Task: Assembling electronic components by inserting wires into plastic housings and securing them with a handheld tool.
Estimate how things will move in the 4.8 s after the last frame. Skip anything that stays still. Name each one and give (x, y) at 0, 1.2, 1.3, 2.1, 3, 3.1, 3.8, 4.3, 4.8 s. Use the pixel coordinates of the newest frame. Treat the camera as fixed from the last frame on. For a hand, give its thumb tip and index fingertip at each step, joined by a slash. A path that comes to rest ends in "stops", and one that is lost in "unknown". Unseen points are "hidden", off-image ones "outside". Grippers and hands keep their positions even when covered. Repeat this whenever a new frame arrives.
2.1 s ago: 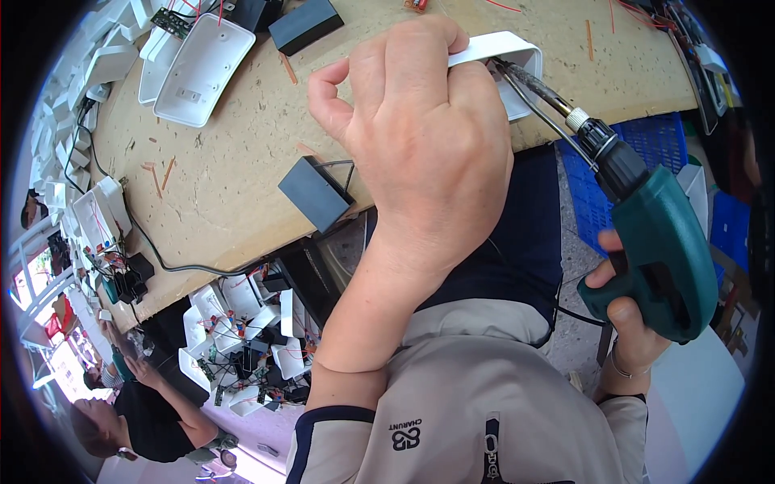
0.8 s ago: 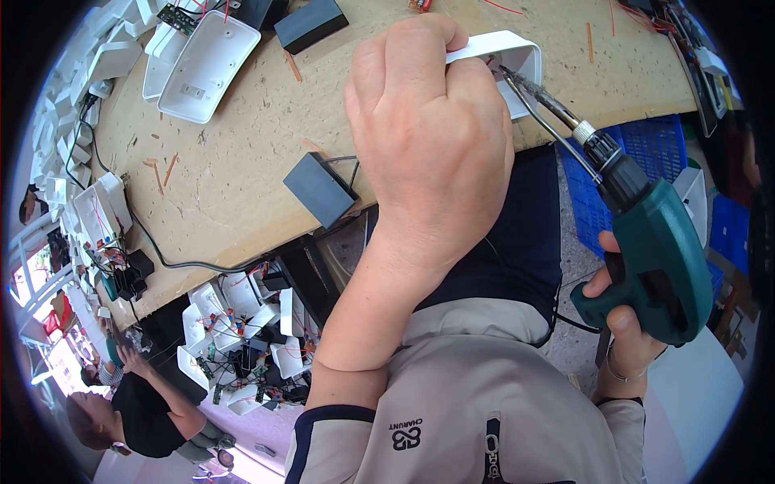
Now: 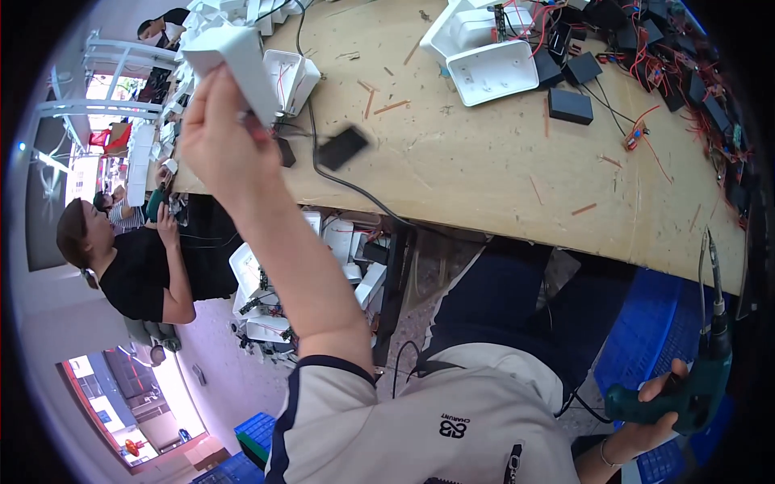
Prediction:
green soldering gun: (700, 378) (699, 363) (699, 362) hidden (703, 356) (706, 346) (685, 241) (689, 364) (670, 371)
white plastic housing: (493, 73) (518, 117) (535, 128) (626, 190) stops
black battery with wired circuit board: (582, 69) (582, 69) (582, 69) (582, 69) (589, 66) (589, 65) (525, 156) stops
left hand: (230, 71)/(234, 66) (504, 114)/(510, 79) (514, 127)/(515, 91) (610, 194)/(600, 145) (661, 102)/(658, 99) (619, 16)/(618, 14) (608, 245)/(624, 242) (618, 224)/(626, 214) (611, 221)/(621, 215)
right hand: (672, 417)/(689, 364) (675, 401)/(692, 347) (676, 399)/(692, 345) unknown

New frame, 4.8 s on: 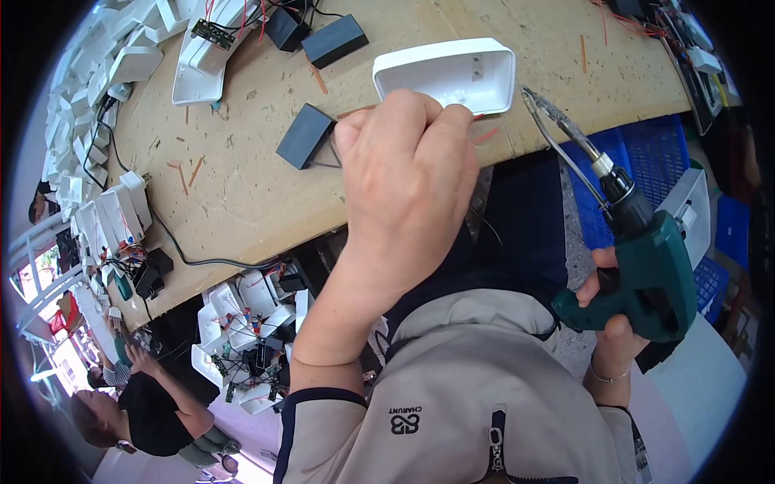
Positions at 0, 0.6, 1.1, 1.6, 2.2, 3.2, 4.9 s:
green soldering gun: (648, 260) (593, 107) (640, 269) (615, 252) (612, 233) (612, 232) (667, 262)
white plastic housing: (446, 79) (446, 79) (466, 78) (468, 77) hidden hidden (468, 79)
left hand: (458, 134)/(463, 120) (472, 150)/(485, 139) (452, 90)/(447, 81) (450, 87)/(447, 77) unknown
right hand: (621, 325)/(619, 239) (617, 147)/(565, 81) (609, 337)/(609, 249) (575, 321)/(592, 242) (572, 297)/(585, 228) (566, 301)/(585, 236) (629, 327)/(645, 236)

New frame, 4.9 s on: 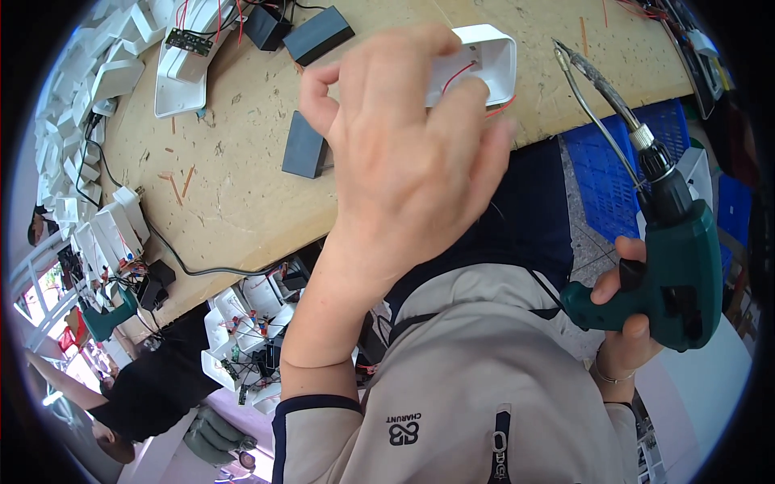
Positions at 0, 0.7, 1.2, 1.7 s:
green soldering gun: (674, 257) (672, 240) (674, 245) (641, 277)
white plastic housing: (463, 68) (446, 57) (448, 49) (456, 66)
left hand: (468, 119)/(464, 105) (478, 122)/(503, 107) (469, 105)/(488, 94) (444, 78)/(442, 69)
right hand: (636, 325)/(652, 227) (641, 308)/(652, 216) (637, 315)/(654, 221) (599, 348)/(610, 253)

